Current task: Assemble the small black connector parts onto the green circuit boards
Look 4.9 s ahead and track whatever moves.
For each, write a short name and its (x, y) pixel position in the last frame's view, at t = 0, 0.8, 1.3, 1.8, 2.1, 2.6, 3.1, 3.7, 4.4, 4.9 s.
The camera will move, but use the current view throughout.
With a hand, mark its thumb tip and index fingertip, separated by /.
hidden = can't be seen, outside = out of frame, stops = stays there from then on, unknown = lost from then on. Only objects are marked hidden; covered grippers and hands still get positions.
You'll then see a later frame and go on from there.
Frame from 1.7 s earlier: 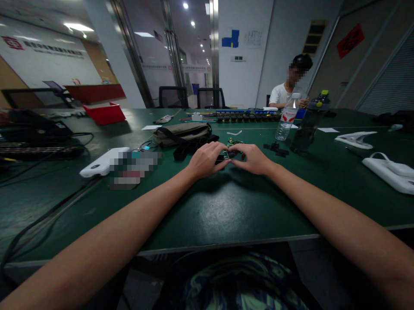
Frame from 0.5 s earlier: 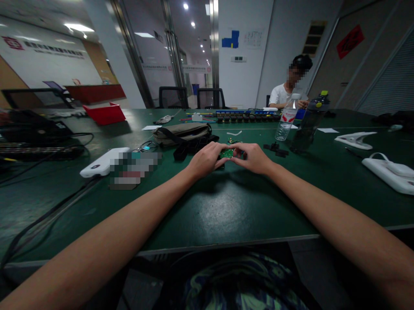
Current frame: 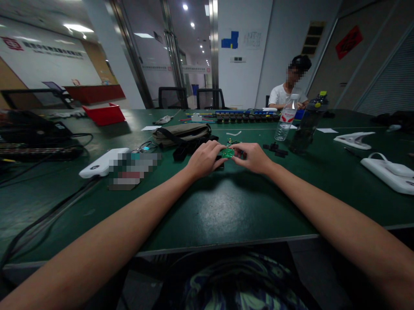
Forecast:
left hand: (227, 159)/(225, 150) (227, 159)/(223, 152) (226, 158)/(224, 151) (224, 154)/(220, 157) (224, 155)/(220, 159) (227, 161)/(223, 159) (227, 160)/(223, 159) (231, 165)/(223, 155) (230, 165)/(229, 155) (228, 161)/(226, 150)
right hand: (233, 158)/(227, 153) (233, 159)/(228, 152) (232, 158)/(227, 150) (232, 152)/(228, 153) (232, 156)/(227, 152) (229, 159)/(231, 160) (229, 159)/(232, 159) (229, 155)/(232, 158) (230, 154)/(233, 158) (232, 150)/(235, 152)

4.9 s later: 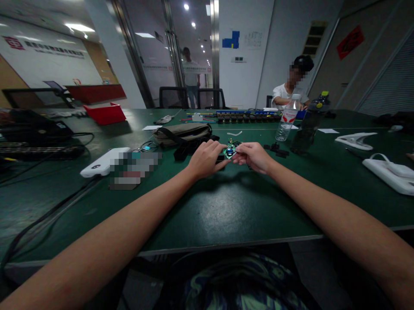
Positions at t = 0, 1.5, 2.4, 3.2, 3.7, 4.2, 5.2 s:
right hand: (233, 150)/(236, 152) (235, 152)/(238, 158) stops

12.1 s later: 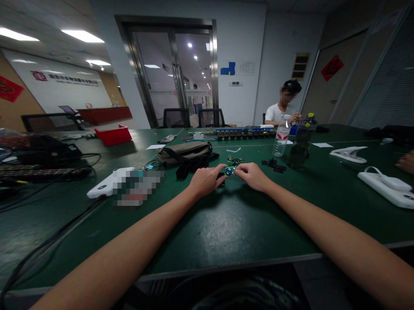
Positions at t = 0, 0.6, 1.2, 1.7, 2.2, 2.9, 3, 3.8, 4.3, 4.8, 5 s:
right hand: (234, 172)/(237, 178) (235, 172)/(238, 178) (235, 172)/(238, 178) (235, 172)/(238, 178) (235, 172)/(239, 179) (235, 171)/(240, 179) (235, 171)/(240, 179) (235, 174)/(234, 165) (235, 176)/(233, 169) stops

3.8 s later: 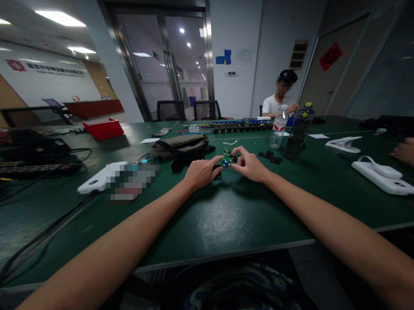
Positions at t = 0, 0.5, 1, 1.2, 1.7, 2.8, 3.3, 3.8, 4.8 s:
left hand: (223, 168)/(221, 158) (223, 168)/(221, 159) (223, 168)/(219, 159) (223, 169)/(219, 160) (223, 169)/(218, 160) (223, 169)/(220, 160) (224, 169)/(220, 160) (224, 167)/(219, 161) (226, 171)/(218, 169)
right hand: (231, 166)/(230, 157) (231, 169)/(229, 161) (231, 168)/(229, 161) (231, 169)/(229, 161) (231, 168)/(228, 161) (231, 169)/(228, 161) (230, 169)/(228, 162) (229, 169)/(228, 163) (230, 166)/(235, 173)

